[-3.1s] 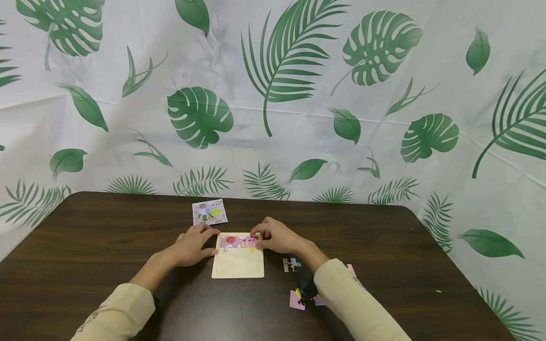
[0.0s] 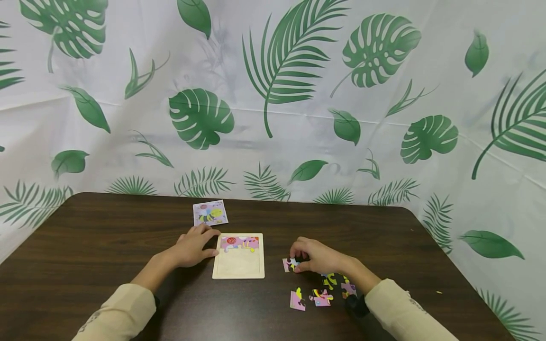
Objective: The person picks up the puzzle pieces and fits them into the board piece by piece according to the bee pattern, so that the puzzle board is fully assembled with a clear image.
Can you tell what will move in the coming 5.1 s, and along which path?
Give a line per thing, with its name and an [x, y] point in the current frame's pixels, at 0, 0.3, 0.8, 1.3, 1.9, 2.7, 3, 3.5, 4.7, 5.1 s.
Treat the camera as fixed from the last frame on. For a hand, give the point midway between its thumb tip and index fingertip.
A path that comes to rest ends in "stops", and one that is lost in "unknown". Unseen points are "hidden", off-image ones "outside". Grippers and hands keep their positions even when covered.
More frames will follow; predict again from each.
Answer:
pink puzzle piece with bee tail: [291, 265] [291, 264] [292, 265] [291, 264] [292, 263] [284, 256] [274, 254] [256, 251] [227, 256] [226, 256]
right hand: [295, 265] [295, 265] [296, 266] [296, 266] [297, 265] [290, 258] [281, 256] [263, 253] [235, 254] [234, 257]

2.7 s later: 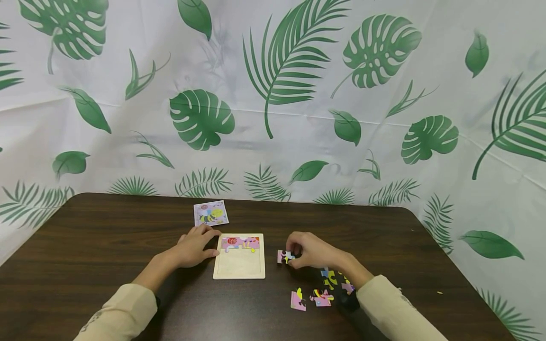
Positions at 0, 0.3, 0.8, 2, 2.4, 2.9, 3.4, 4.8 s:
pink puzzle piece with bee tail: [285, 257] [275, 255] [257, 251] [227, 257] stops
right hand: [291, 258] [281, 256] [264, 253] [236, 254] stops

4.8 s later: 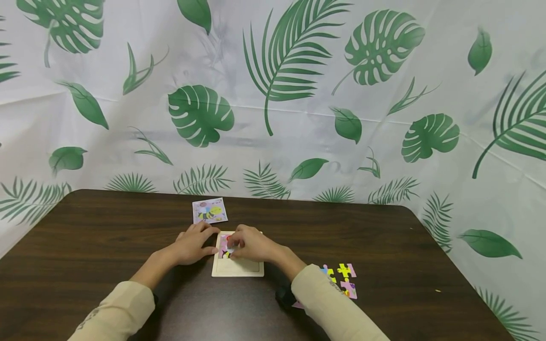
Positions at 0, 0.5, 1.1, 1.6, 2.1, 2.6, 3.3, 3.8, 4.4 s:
right hand: [233, 253] [233, 253] [234, 251] [240, 248] [260, 247] [290, 252] [332, 268] [335, 277] [334, 277]

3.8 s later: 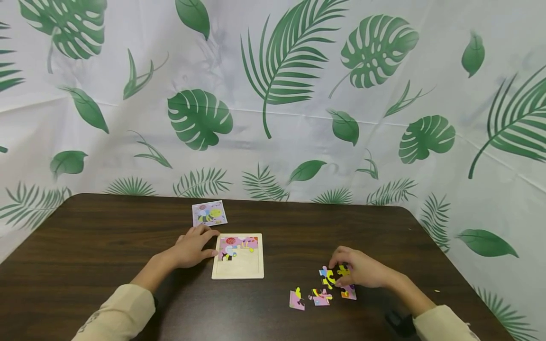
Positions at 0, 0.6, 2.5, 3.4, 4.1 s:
puzzle piece with blue wing and bee stripes: [328, 277] [327, 276] [325, 271] [320, 264] [296, 253]
right hand: [334, 277] [333, 278] [330, 273] [326, 265] [302, 255]

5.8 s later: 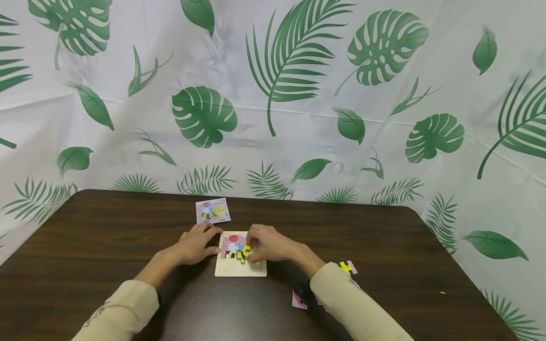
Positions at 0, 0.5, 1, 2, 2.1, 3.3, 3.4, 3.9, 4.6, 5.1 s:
right hand: [252, 252] [250, 253] [248, 253] [247, 252] [247, 252] [248, 252] [248, 251] [255, 249] [274, 250] [292, 251]

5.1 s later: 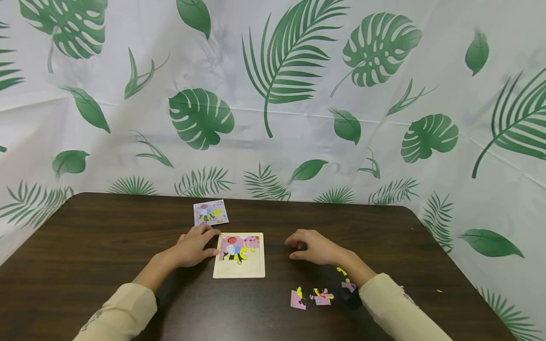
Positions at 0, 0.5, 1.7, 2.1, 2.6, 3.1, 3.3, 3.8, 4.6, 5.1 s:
yellow puzzle piece with pink edge: [343, 272] [343, 272] [345, 268] [345, 268] [344, 267] [344, 266] [344, 265] [339, 261] [325, 256] [312, 252]
right hand: [290, 251] [315, 253] [349, 267] [350, 267] [350, 266] [349, 265] [350, 265] [346, 262] [331, 256] [319, 253]

